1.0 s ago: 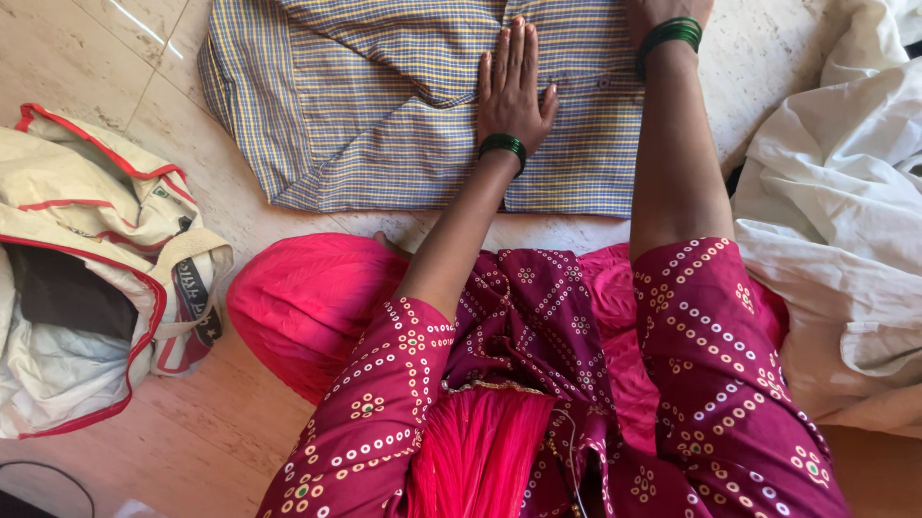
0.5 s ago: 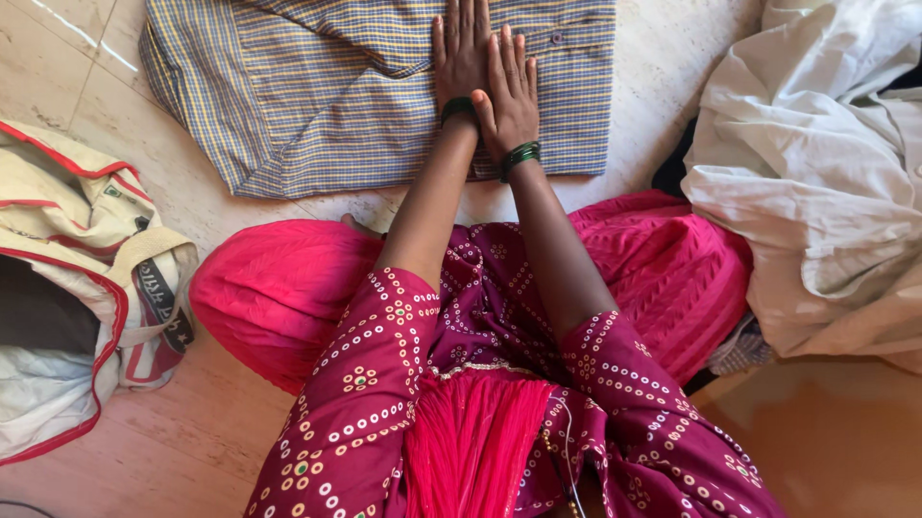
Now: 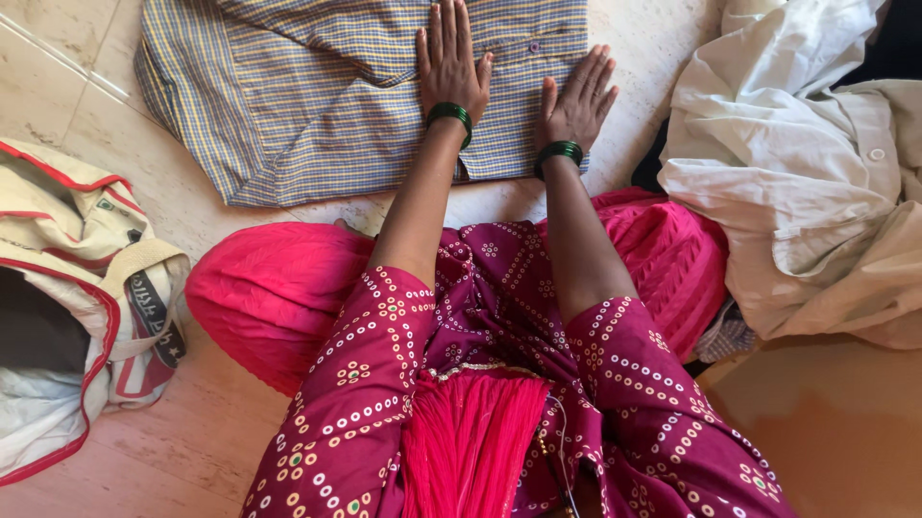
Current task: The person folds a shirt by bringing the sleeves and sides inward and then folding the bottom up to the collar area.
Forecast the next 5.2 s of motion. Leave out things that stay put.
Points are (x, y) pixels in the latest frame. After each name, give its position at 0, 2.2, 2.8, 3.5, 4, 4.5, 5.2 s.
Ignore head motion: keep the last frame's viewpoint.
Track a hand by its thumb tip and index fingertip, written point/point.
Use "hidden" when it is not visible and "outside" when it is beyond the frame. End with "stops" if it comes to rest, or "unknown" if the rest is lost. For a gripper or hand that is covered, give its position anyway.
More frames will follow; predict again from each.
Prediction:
checked button-up shirt: (377, 89) (377, 89) (410, 89) (524, 75) (446, 69) (458, 17) (448, 52)
left hand: (488, 50)/(458, 2) (509, 79)/(483, 29) (509, 92)/(474, 47) (589, 31)/(617, 16) outside outside (324, 28)/(337, 22)

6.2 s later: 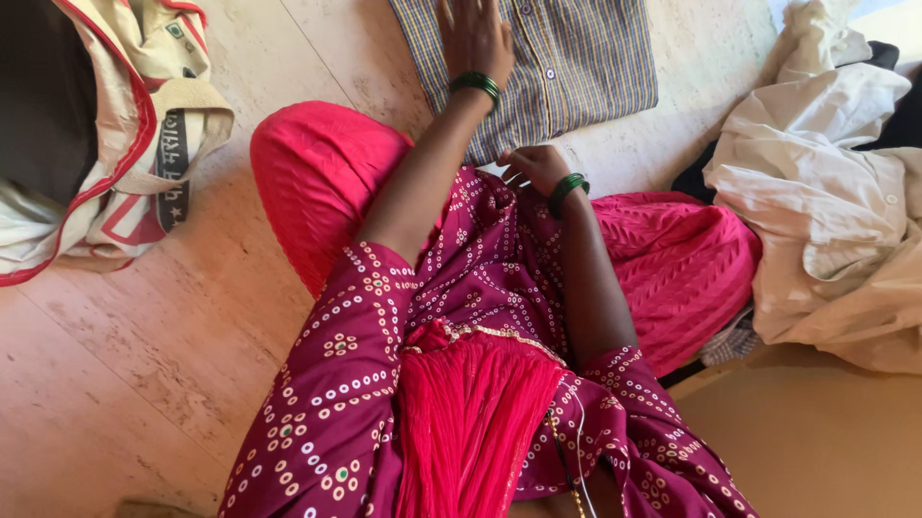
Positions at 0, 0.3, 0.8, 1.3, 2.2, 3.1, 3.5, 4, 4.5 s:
left hand: (501, 19)/outside (548, 78)/(521, 34) (521, 68)/(511, 16) (480, 40)/(439, 2) (540, 128)/(540, 84) (542, 123)/(547, 74) (543, 122)/(548, 71) (553, 125)/(559, 73) (545, 105)/(557, 65)
right hand: (512, 151)/(509, 161) (569, 62)/(558, 40) (560, 62)/(602, 28) (585, 97)/(634, 82) (521, 49)/(540, 3) outside outside (567, 89)/(606, 61) (559, 91)/(578, 58)

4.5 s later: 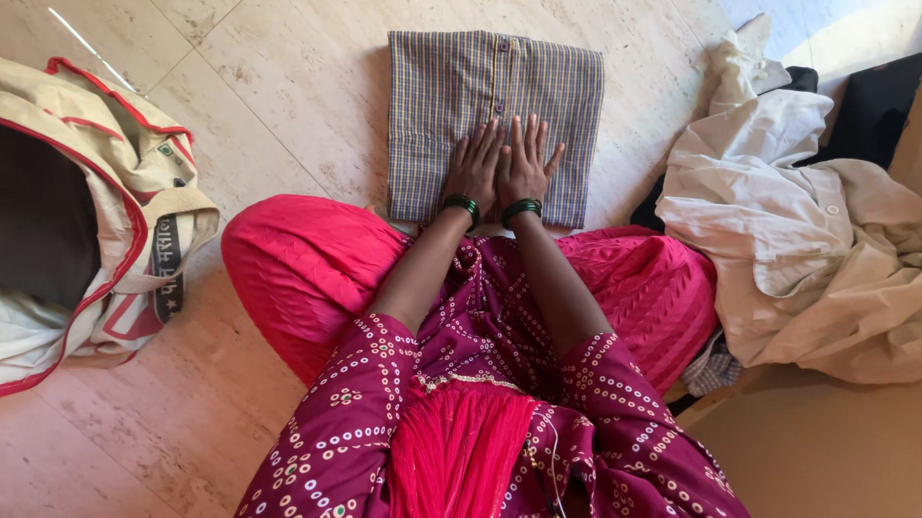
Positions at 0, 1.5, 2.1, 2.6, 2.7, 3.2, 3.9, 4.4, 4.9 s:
left hand: (497, 162)/(500, 128) (454, 119)/(426, 84) (491, 155)/(494, 118) (444, 117)/(425, 74) (444, 120)/(421, 79) (446, 132)/(412, 96) (494, 144)/(491, 101) (437, 134)/(395, 104) (487, 153)/(466, 109)
right hand: (506, 149)/(517, 120) (499, 148)/(506, 118) (488, 148)/(503, 113) (523, 124)/(551, 93) (531, 131)/(562, 99) (555, 143)/(593, 122) (491, 141)/(514, 107) (521, 144)/(560, 119) (524, 147)/(561, 120)

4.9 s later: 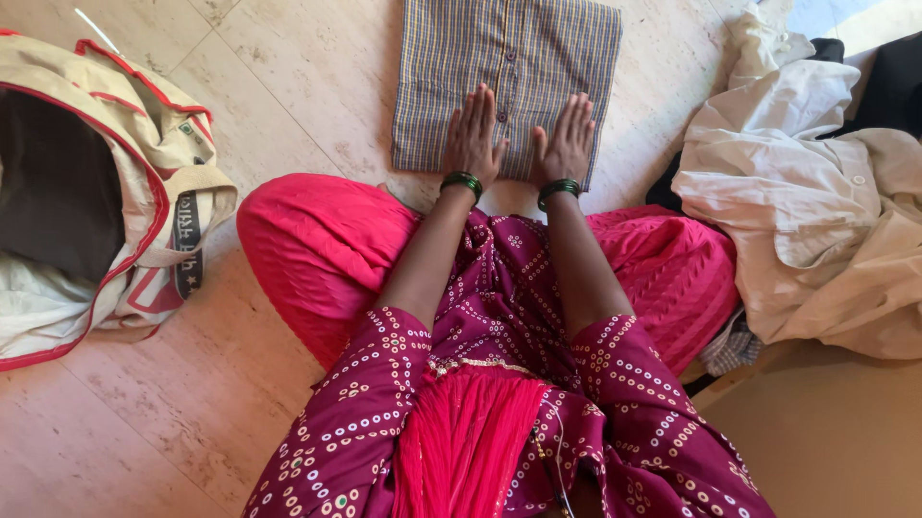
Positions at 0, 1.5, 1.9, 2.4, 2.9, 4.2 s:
left hand: (500, 134)/(479, 90) (519, 170)/(493, 113) (512, 178)/(497, 129) (510, 119)/(505, 76) (521, 54)/(509, 11) (486, 108)/(470, 68)
right hand: (538, 128)/(577, 100) (588, 67)/(625, 67) (503, 131)/(525, 98) (509, 124)/(527, 92) (501, 127)/(520, 98) (507, 117)/(528, 85)

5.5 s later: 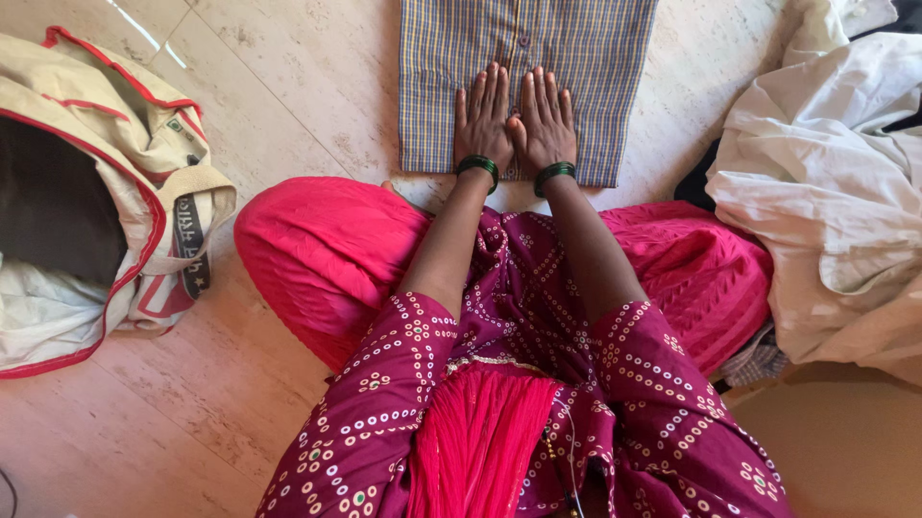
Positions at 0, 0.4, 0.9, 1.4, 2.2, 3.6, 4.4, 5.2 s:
left hand: (514, 112)/(500, 70) (486, 77)/(471, 32) (419, 117)/(388, 83) (524, 156)/(500, 100) (529, 171)/(505, 115) (521, 127)/(533, 86) (563, 11)/outside (536, 119)/(539, 75)
right hand: (511, 117)/(533, 74) (549, 80)/(585, 41) (585, 136)/(632, 104) (537, 119)/(574, 75) (537, 29)/outside (535, 120)/(557, 79) (540, 118)/(570, 82) (541, 117)/(558, 78)

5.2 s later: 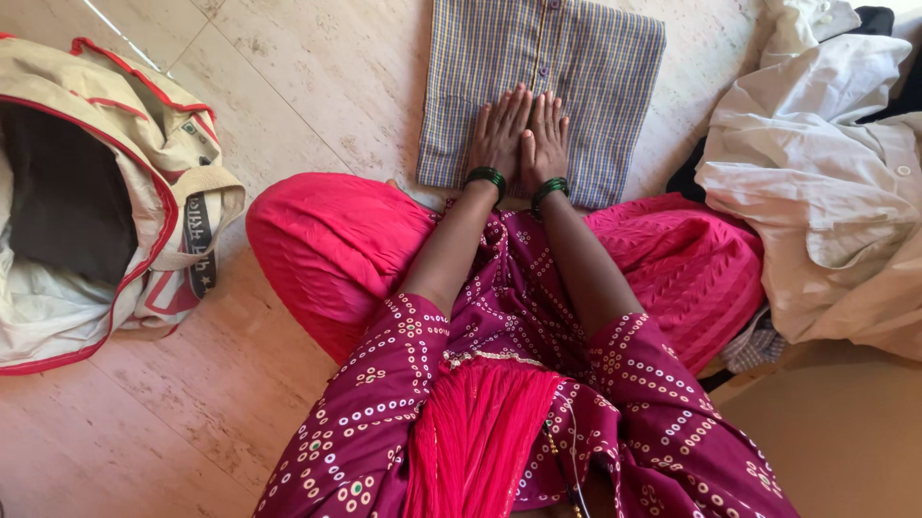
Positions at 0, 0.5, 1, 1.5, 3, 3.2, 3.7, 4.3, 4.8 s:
checked button-up shirt: (540, 98) (540, 98) (540, 98) (540, 98) (516, 69) (521, 78) (537, 176) (547, 63) (514, 52)
left hand: (524, 132)/(525, 92) (500, 115)/(487, 73) (449, 91)/(426, 49) (513, 123)/(502, 78) (431, 106)/(401, 91) (444, 110)/(423, 110) (434, 104)/(442, 104) (434, 1)/(432, 2) (385, 27)/(347, 33)
right hand: (528, 129)/(543, 95) (498, 118)/(514, 79) (549, 103)/(589, 68) (536, 112)/(570, 73) (597, 127)/(636, 105) (612, 134)/(645, 105) (701, 153)/(692, 136) outside (617, 66)/(642, 64)

